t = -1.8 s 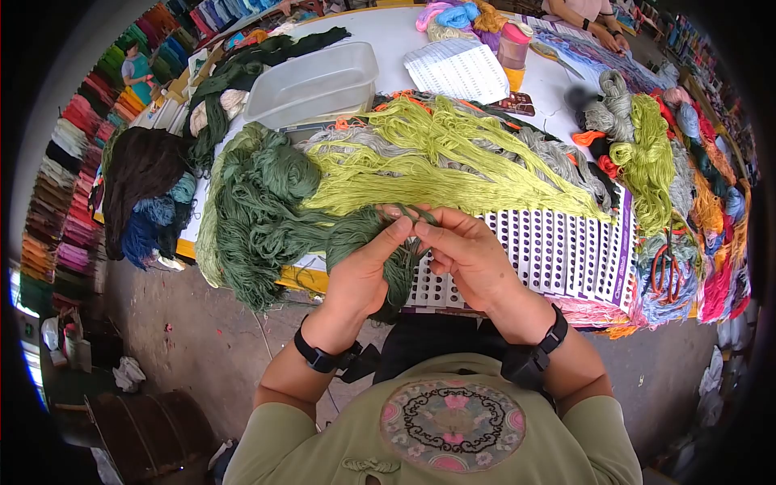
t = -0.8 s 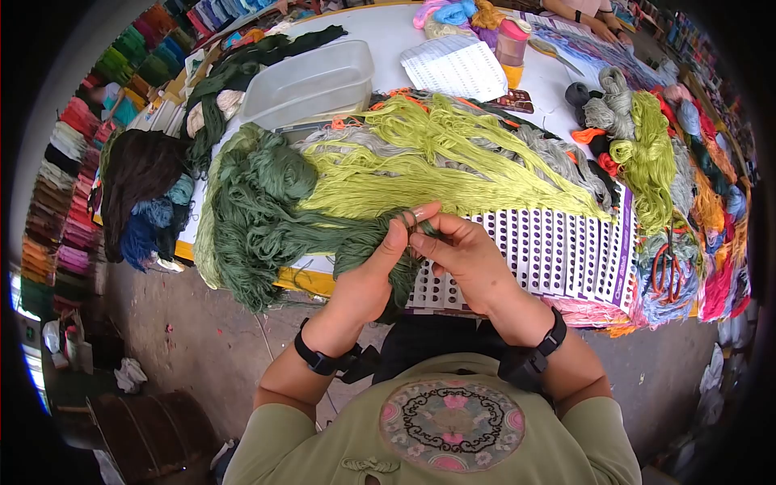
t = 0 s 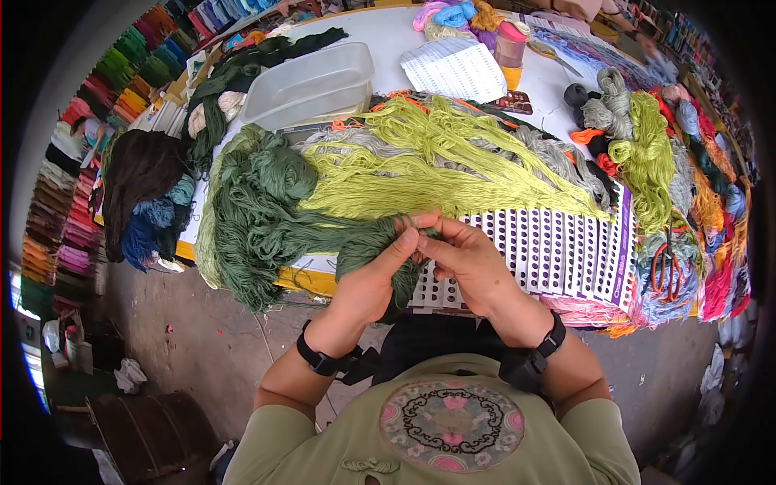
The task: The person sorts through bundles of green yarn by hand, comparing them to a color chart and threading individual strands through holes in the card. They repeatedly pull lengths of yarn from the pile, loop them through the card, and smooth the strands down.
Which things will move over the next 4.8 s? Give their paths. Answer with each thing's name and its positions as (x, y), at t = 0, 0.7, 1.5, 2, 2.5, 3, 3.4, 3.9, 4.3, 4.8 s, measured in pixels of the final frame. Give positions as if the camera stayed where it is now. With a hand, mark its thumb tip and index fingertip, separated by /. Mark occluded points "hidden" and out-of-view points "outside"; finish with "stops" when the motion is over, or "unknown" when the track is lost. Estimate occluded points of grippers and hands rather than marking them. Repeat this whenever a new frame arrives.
thick hank of dark green yarn: (367, 245) (374, 247) (370, 250) (372, 252) (370, 251) (369, 254) (366, 252) (371, 250) (360, 285) (238, 283)
thin bunch of dark green strands: hidden hidden hidden hidden hidden hidden hidden hidden (434, 245) (597, 265)
left hand: (410, 230)/(433, 222) (417, 234)/(438, 226) (408, 234)/(434, 225) (410, 236)/(437, 229) (399, 228)/(435, 225) (405, 236)/(430, 227) (398, 231)/(427, 227) (410, 244)/(419, 235) (324, 239)/(343, 235) (140, 250)/(143, 239)
right hand: (421, 238)/(410, 230) (427, 242)/(415, 232) (425, 246)/(416, 246) (429, 249)/(417, 243) (434, 247)/(419, 234) (433, 250)/(418, 239) (438, 244)/(420, 234) (430, 244)/(418, 237) (474, 228)/(468, 239) (723, 219)/(717, 228)

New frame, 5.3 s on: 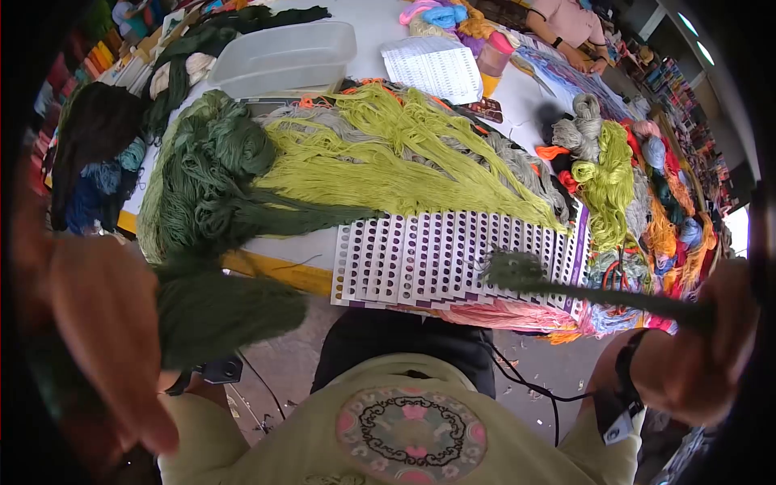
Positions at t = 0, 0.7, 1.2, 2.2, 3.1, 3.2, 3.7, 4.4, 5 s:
thick hank of dark green yarn: (212, 313) (168, 305) (177, 300) (341, 223) (332, 217) (304, 206) (328, 212) (303, 198) (197, 199)
thin bunch of dark green strands: (600, 297) (475, 330) (491, 319) (427, 297) (427, 299) (426, 301) (414, 297) (422, 252) (328, 211)

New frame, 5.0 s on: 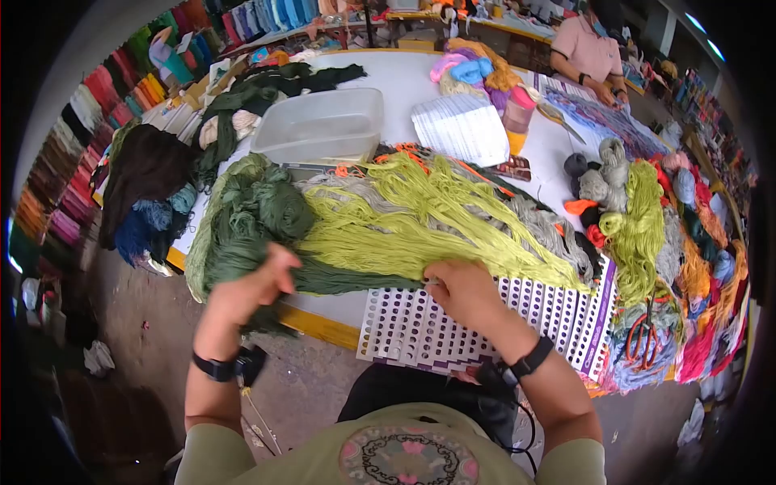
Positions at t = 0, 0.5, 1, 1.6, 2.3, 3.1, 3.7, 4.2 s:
thick hank of dark green yarn: (239, 263) (359, 274) (353, 270) (356, 276) (352, 273) (352, 276) (362, 284) (362, 296)
left hand: (286, 254)/(293, 262) (387, 245)/(441, 242) (395, 252)/(425, 257) (369, 250)/(437, 253) (384, 249)/(428, 256) (372, 255)/(420, 262) (400, 269)/(428, 268) (394, 273)/(434, 261)
right hand: (429, 285)/(431, 277) (414, 286)/(413, 283) (423, 279)/(418, 281) (411, 293)/(411, 285) (424, 277)/(414, 272) (426, 280)/(421, 279) (421, 280)/(418, 270) (415, 285)/(409, 281)

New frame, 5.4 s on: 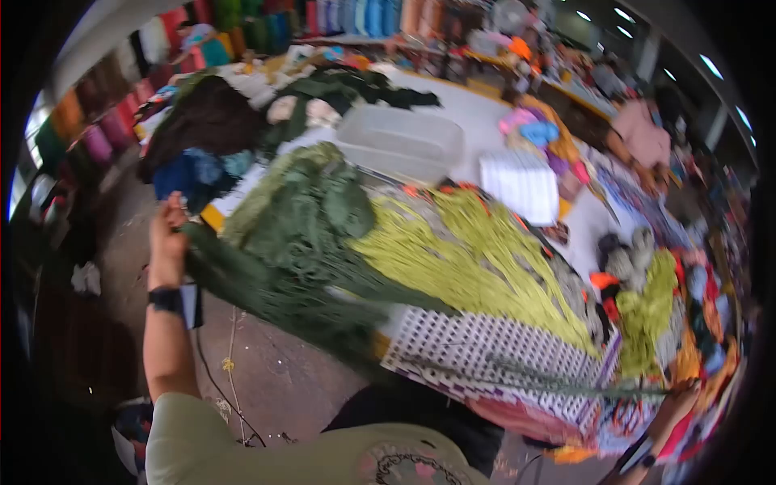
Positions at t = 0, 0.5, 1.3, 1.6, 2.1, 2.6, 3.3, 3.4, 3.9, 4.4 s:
thick hank of dark green yarn: (249, 281) (394, 290) (425, 294) (400, 280) (416, 284) (420, 290) (405, 272) (372, 264) (308, 242) (456, 292)
thin bunch of dark green strands: (582, 388) (571, 366) (567, 359) (558, 357) (557, 358) (558, 360) (453, 306) (438, 299) (412, 296) hidden
left hand: (166, 198)/(176, 193) (462, 318)/(455, 321) (469, 319)/(457, 335) (436, 296)/(432, 306) (456, 295)/(455, 299) (457, 298)/(458, 312) (428, 274)/(427, 296) (393, 260)/(386, 278) (346, 252)/(340, 259) (495, 283)/(514, 293)
right hand: (696, 379)/(691, 373) (498, 315)/(497, 318) (483, 315)/(485, 315) (483, 318)/(484, 317) (482, 320)/(485, 321) (481, 322)/(484, 320) (473, 333)/(487, 314) (472, 333)/(487, 314) (474, 332)/(486, 317) (493, 318)/(489, 313)

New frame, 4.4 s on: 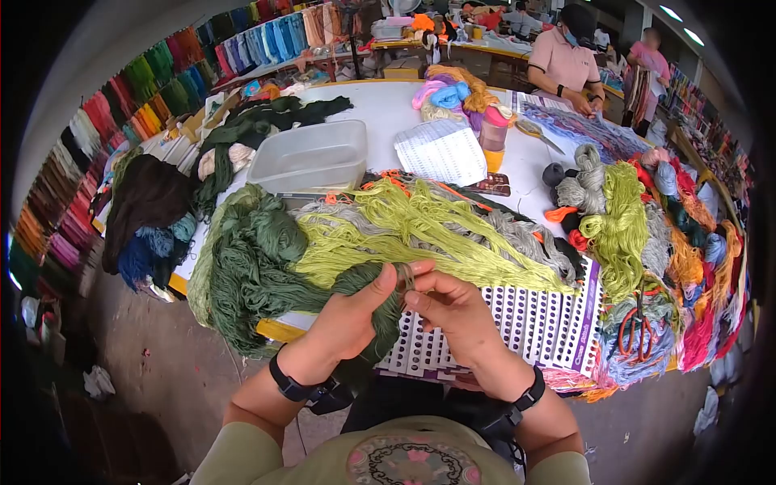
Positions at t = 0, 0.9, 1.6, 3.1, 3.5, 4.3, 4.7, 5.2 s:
thick hank of dark green yarn: (361, 284) (354, 289) (357, 293) (357, 301) (353, 294) (335, 312) (279, 324) (286, 331)
thin bunch of dark green strands: hidden hidden hidden hidden hidden (409, 321) (512, 339) (557, 338)
left hand: (387, 264)/(426, 265) (362, 266)/(416, 272) (379, 270)/(417, 268) (395, 287)/(413, 275) (384, 284)/(403, 281) (360, 300)/(374, 306) (187, 264)/(191, 257) (275, 246)/(299, 235)
right hand: (410, 297)/(407, 292) (404, 298)/(399, 285) (402, 299)/(397, 289) (409, 293)/(403, 287) (423, 287)/(419, 283) (440, 318)/(434, 326) (647, 297)/(643, 297) (623, 260)/(619, 260)

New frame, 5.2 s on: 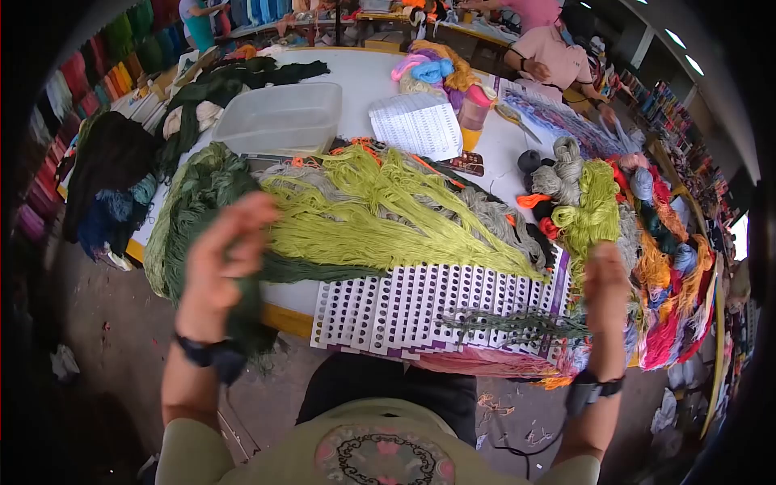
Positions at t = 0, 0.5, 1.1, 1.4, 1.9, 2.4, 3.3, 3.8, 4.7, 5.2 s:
thick hank of dark green yarn: (244, 303) (349, 267) (354, 260) (307, 253) (341, 261) (279, 291) (333, 252) (330, 256) (328, 264) (337, 275)
thin bunch of dark green strands: (527, 324) (534, 307) (530, 305) (516, 302) (513, 303) (353, 263) hidden hidden hidden hidden
left hand: (236, 206)/(262, 195) (404, 275)/(398, 284) (394, 273)/(392, 285) (343, 249)/(348, 258) (390, 267)/(397, 284) (288, 236)/(286, 249) (355, 223)/(401, 229) (360, 232)/(399, 238) (362, 242)/(393, 244) (333, 234)/(383, 243)
right hand: (601, 253)/(596, 253) (412, 264)/(411, 267) (408, 268)/(412, 266) (408, 275)/(408, 270) (395, 276)/(401, 270) (400, 287)/(410, 264) (378, 270)/(374, 259) (399, 259)/(390, 259) (394, 264)/(386, 262) (411, 253)/(401, 262)

